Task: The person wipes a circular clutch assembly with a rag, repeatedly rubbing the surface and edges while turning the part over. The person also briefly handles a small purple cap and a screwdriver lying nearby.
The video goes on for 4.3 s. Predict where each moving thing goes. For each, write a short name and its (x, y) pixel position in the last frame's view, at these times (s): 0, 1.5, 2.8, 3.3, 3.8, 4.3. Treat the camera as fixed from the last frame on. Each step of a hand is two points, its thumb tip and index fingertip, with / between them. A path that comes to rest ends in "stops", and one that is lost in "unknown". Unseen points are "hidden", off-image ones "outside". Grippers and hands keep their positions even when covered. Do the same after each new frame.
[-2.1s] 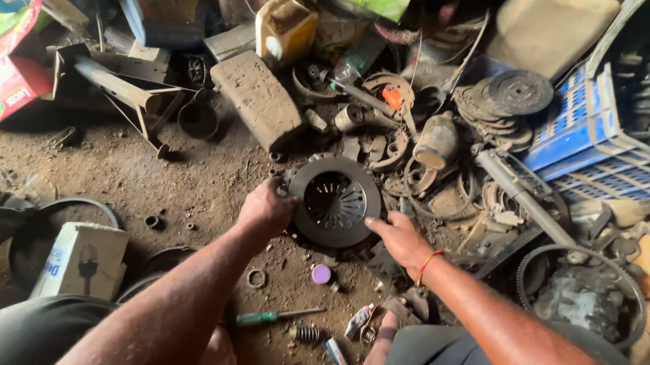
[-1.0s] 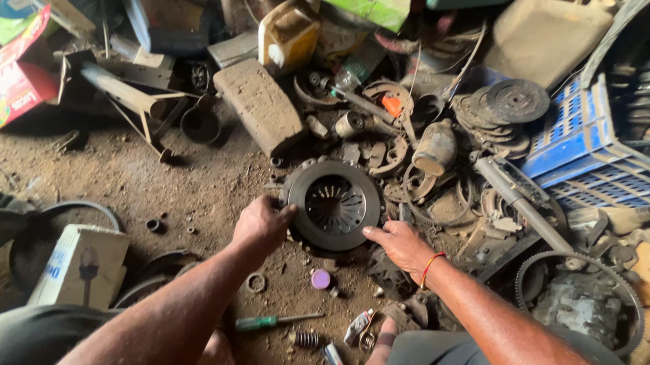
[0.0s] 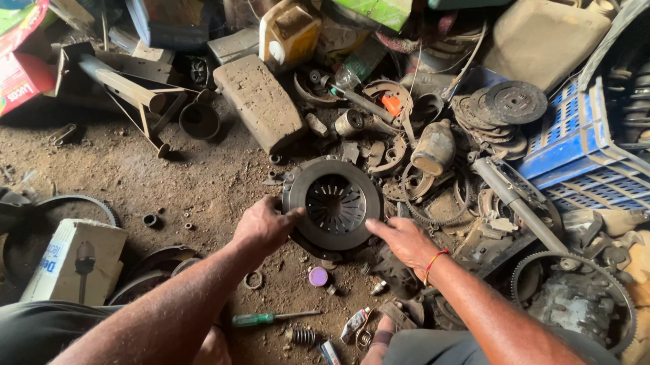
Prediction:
dirty grey-brown rag: (392, 271) (455, 191) stops
left hand: (301, 214)/(276, 207) (307, 218)/(284, 218) (309, 217)/(281, 201) (310, 215)/(284, 195) stops
right hand: (369, 226)/(387, 243) (518, 123)/(488, 129) (520, 122)/(483, 131) (518, 121)/(481, 130) (513, 120)/(477, 130) (509, 117)/(476, 127)

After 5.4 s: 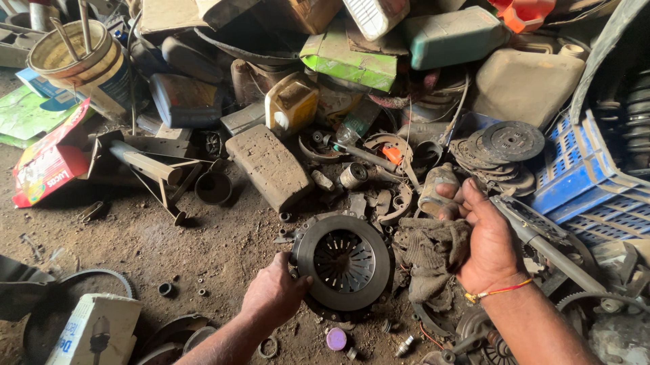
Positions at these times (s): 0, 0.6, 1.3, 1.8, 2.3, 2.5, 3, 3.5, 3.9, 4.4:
round metal clutch pressure plate: (342, 263) (340, 259) (333, 264) (329, 263) (327, 267) (319, 270) (314, 272) (309, 274) (311, 275) (315, 275)
dirty grey-brown rag: (431, 253) (415, 255) (350, 293) (333, 273) (321, 267) (331, 259) (319, 249) (324, 260) (331, 254) (349, 249)
left hand: (308, 278)/(286, 260) (307, 279)/(283, 260) (318, 312)/(281, 240) (319, 309)/(281, 243) (314, 314)/(283, 241) (312, 319)/(280, 244) (313, 326)/(275, 241) (308, 329)/(272, 244) (303, 330)/(269, 246) (303, 315)/(277, 241)
right hand: (470, 182)/(448, 190) (451, 188)/(430, 196) (366, 308)/(353, 287) (344, 271)/(345, 252) (321, 270)/(314, 259) (338, 264)/(333, 257) (328, 259)/(321, 257) (329, 260)/(324, 258) (330, 255)/(327, 252) (356, 236)/(364, 238)

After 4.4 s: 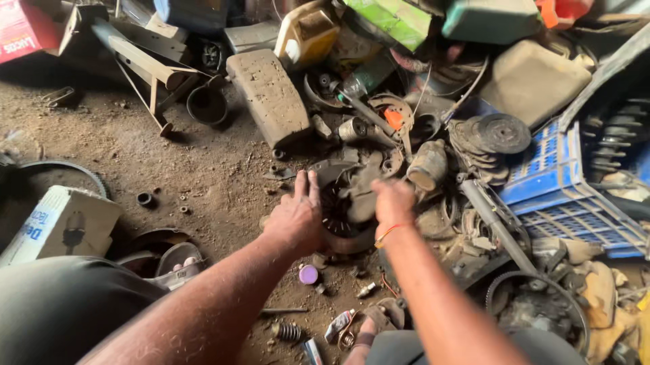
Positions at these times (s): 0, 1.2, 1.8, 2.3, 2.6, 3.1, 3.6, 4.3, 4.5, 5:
dirty grey-brown rag: (363, 191) (349, 223) (338, 178) (362, 198) (410, 194) (371, 179) (364, 184) (356, 248) (342, 241) (338, 192)
left hand: (327, 239)/(310, 167) (318, 239)/(306, 165) (327, 248)/(304, 170) (317, 236)/(309, 170) (317, 240)/(307, 171) (327, 253)/(309, 171) (327, 254)/(309, 170) (321, 246)/(311, 170) (315, 236)/(313, 169) (312, 227)/(308, 168)
right hand: (373, 180)/(379, 183) (367, 223)/(357, 221) (340, 194)/(337, 186) (354, 188)/(371, 183) (410, 190)/(431, 185) (363, 181)/(365, 176) (368, 208)/(363, 206) (364, 236)/(363, 233) (349, 231)/(344, 226) (348, 179)/(343, 174)

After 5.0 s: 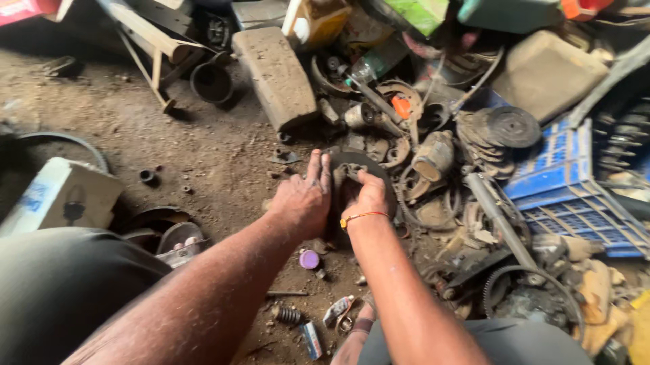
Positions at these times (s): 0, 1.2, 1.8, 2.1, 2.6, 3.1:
dirty grey-brown rag: (347, 180) (376, 179) (387, 192) (418, 207) (389, 225) (381, 180)
left hand: (321, 214)/(321, 153) (329, 242)/(321, 153) (319, 247)/(324, 154) (327, 230)/(305, 148) (317, 186)/(310, 189) (339, 220)/(293, 156)
right hand: (358, 168)/(354, 162) (384, 183)/(376, 182) (403, 194)/(384, 190) (429, 203)/(425, 189) (395, 218)/(395, 205) (387, 166)/(391, 161)

